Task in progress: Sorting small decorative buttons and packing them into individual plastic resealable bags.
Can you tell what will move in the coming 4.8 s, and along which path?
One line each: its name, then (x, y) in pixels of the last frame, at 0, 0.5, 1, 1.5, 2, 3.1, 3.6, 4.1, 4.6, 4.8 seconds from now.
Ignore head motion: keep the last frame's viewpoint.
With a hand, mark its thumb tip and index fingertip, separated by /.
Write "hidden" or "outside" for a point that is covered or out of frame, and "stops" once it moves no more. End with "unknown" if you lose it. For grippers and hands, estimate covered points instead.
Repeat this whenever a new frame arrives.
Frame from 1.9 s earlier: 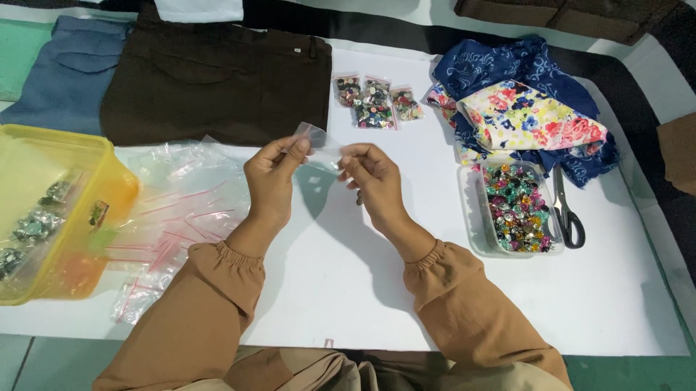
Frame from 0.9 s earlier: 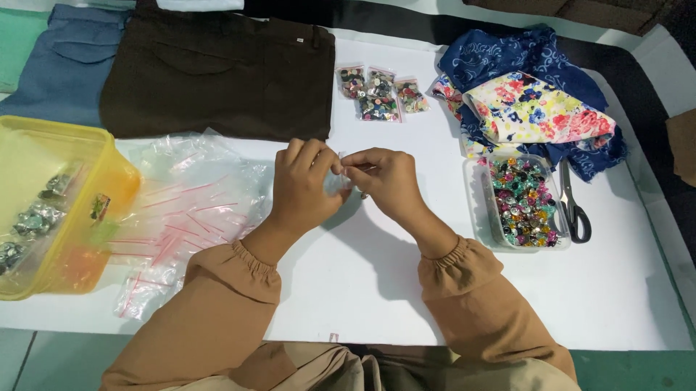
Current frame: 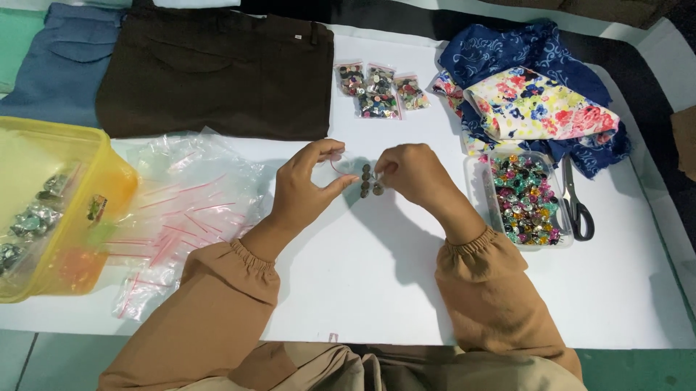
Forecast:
left hand: (355, 178)/(341, 148) (356, 180)/(343, 151) (358, 182)/(344, 150) (365, 187)/(349, 152) stops
right hand: (388, 176)/(380, 169) (378, 190)/(375, 178) (380, 191)/(377, 184) (353, 169)/(353, 158) (371, 169)/(368, 159) (372, 177)/(368, 166) (351, 171)/(351, 153) (378, 174)/(376, 156) (374, 177)/(373, 166) (376, 178)/(375, 171)

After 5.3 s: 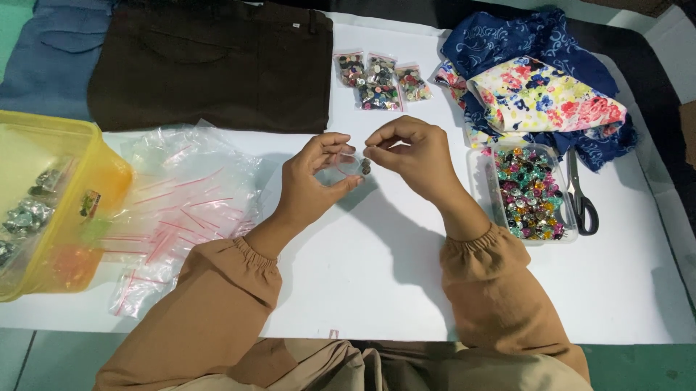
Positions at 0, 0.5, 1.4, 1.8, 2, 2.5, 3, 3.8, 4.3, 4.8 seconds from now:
small clear resealable bag: (344, 165) (344, 165) (339, 163) (342, 163) (344, 165) (338, 166) (349, 173) (184, 201) (23, 193) hidden
dark round button: (365, 169) (365, 169) (366, 148) (366, 139) (357, 147) hidden hidden hidden hidden hidden
left hand: (361, 180)/(347, 142) (365, 180)/(349, 141) (353, 178)/(334, 126) (355, 182)/(336, 124) (359, 183)/(340, 123) (357, 177)/(335, 122) (345, 154)/(345, 150) (187, 226)/(171, 198) outside (21, 195)/(16, 201)
right hand: (369, 153)/(369, 142) (358, 153)/(357, 138) (368, 173)/(361, 167) (366, 147)/(365, 133) (355, 153)/(355, 139) (347, 168)/(349, 156) (360, 158)/(357, 133) (174, 208)/(178, 194) (39, 169)/(27, 172) (82, 166)/(90, 173)

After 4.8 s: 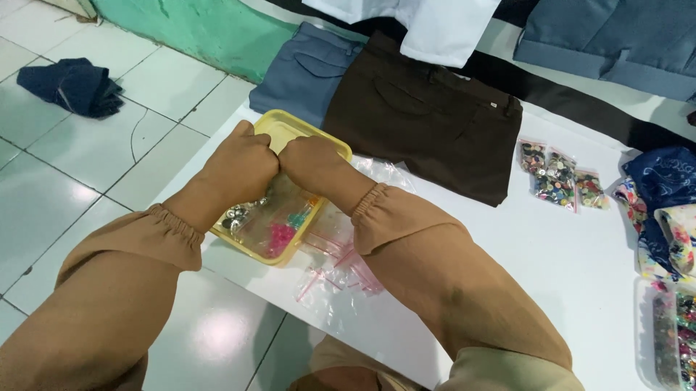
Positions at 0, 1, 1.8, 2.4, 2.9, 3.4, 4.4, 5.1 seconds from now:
left hand: (264, 175)/(259, 179) (607, 249)/(621, 251) (695, 361)/outside outside outside outside (512, 243)/(518, 242) (617, 316)/(644, 317)
right hand: (301, 165)/(302, 172) (589, 285)/(582, 272) outside outside outside outside (536, 254)/(534, 247) outside

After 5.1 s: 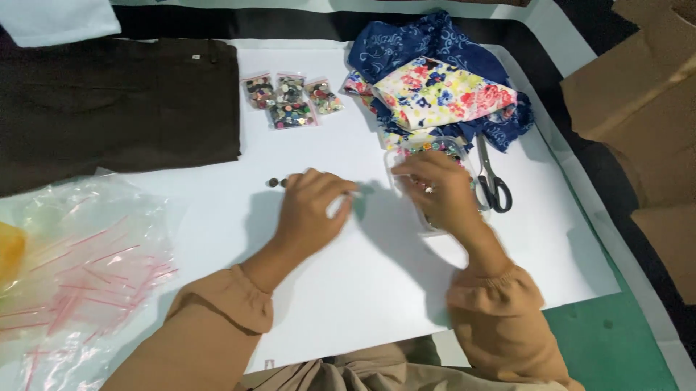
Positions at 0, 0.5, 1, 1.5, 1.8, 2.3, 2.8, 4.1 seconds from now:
dark round button: hidden hidden hidden hidden (341, 177) (272, 183) (284, 177) (284, 177)
dark round button: hidden hidden hidden hidden (372, 189) (284, 183) stops
left hand: (346, 198)/(357, 188) (419, 200)/(412, 193) (420, 196)/(420, 192) (409, 177)/(414, 173) (333, 182)/(339, 172) (256, 188)/(260, 180) (271, 172)/(271, 157) (435, 191)/(438, 180)
right hand: (399, 178)/(393, 170) (444, 201)/(435, 184) (451, 187)/(442, 174) (448, 173)/(444, 163) (380, 190)/(370, 186) (294, 187)/(289, 181) (310, 185)/(303, 176) (450, 176)/(449, 168)

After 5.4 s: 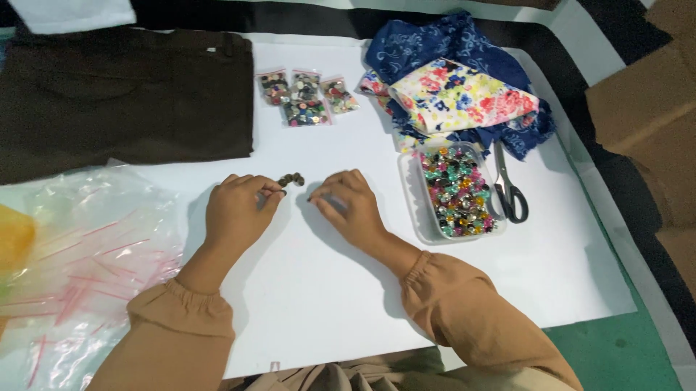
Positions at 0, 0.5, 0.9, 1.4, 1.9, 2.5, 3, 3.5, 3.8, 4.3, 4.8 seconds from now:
dark round button: (310, 199) (297, 189) (299, 189) (302, 188) (302, 188) (302, 188) (302, 188) (302, 188) hidden hidden hidden
dark round button: hidden hidden hidden hidden hidden hidden (431, 191) (335, 193) (286, 195) (289, 205) (285, 205)
dark round button: hidden hidden hidden hidden hidden hidden (469, 192) (358, 193) (303, 194) stops
left hand: (276, 195)/(276, 191) (276, 191)/(275, 186) (319, 195)/(324, 187) (444, 192)/(447, 183) (440, 180)/(439, 175) (459, 176)/(458, 174) (428, 196)/(432, 187) (291, 185)/(289, 176) (282, 200)/(282, 196) (278, 199)/(281, 194) (267, 191)/(271, 177)
right hand: (315, 196)/(315, 195) (304, 188)/(303, 186) (369, 172)/(366, 166) (484, 197)/(488, 191) (476, 214)/(478, 203) (478, 198)/(483, 195) (465, 191)/(474, 192) (334, 201)/(331, 198) (308, 193)/(307, 189) (310, 190)/(305, 184) (321, 185)/(306, 180)

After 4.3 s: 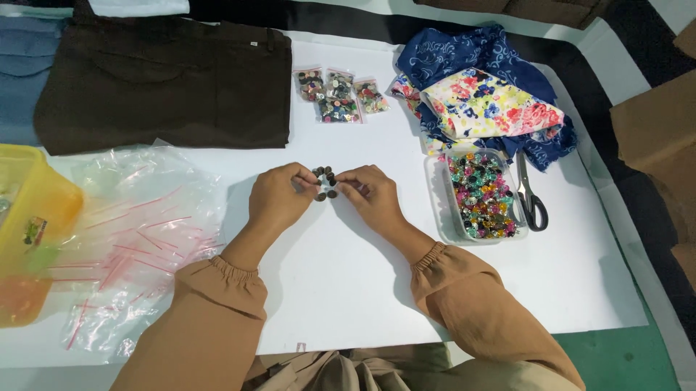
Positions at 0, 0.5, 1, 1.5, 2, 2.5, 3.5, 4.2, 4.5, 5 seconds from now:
small clear resealable bag: hidden hidden hidden hidden (126, 343) (143, 299) (311, 148) (313, 171) stops
left hand: (311, 190)/(314, 185) (301, 182)/(306, 169) (291, 152)/(301, 138) (116, 293)/(122, 266) (121, 360)/(118, 339) (130, 302)/(121, 302) (295, 140)/(298, 138) (305, 170)/(306, 180) (302, 171)/(304, 181) (295, 164)/(301, 179)
right hand: (341, 185)/(337, 178) (350, 180)/(337, 174) (339, 168)/(321, 161) (197, 255)/(178, 257) (126, 369)/(137, 335) (162, 289)/(158, 286) (331, 164)/(326, 159) (319, 169)/(316, 170) (316, 171)/(314, 167) (316, 175)/(313, 169)

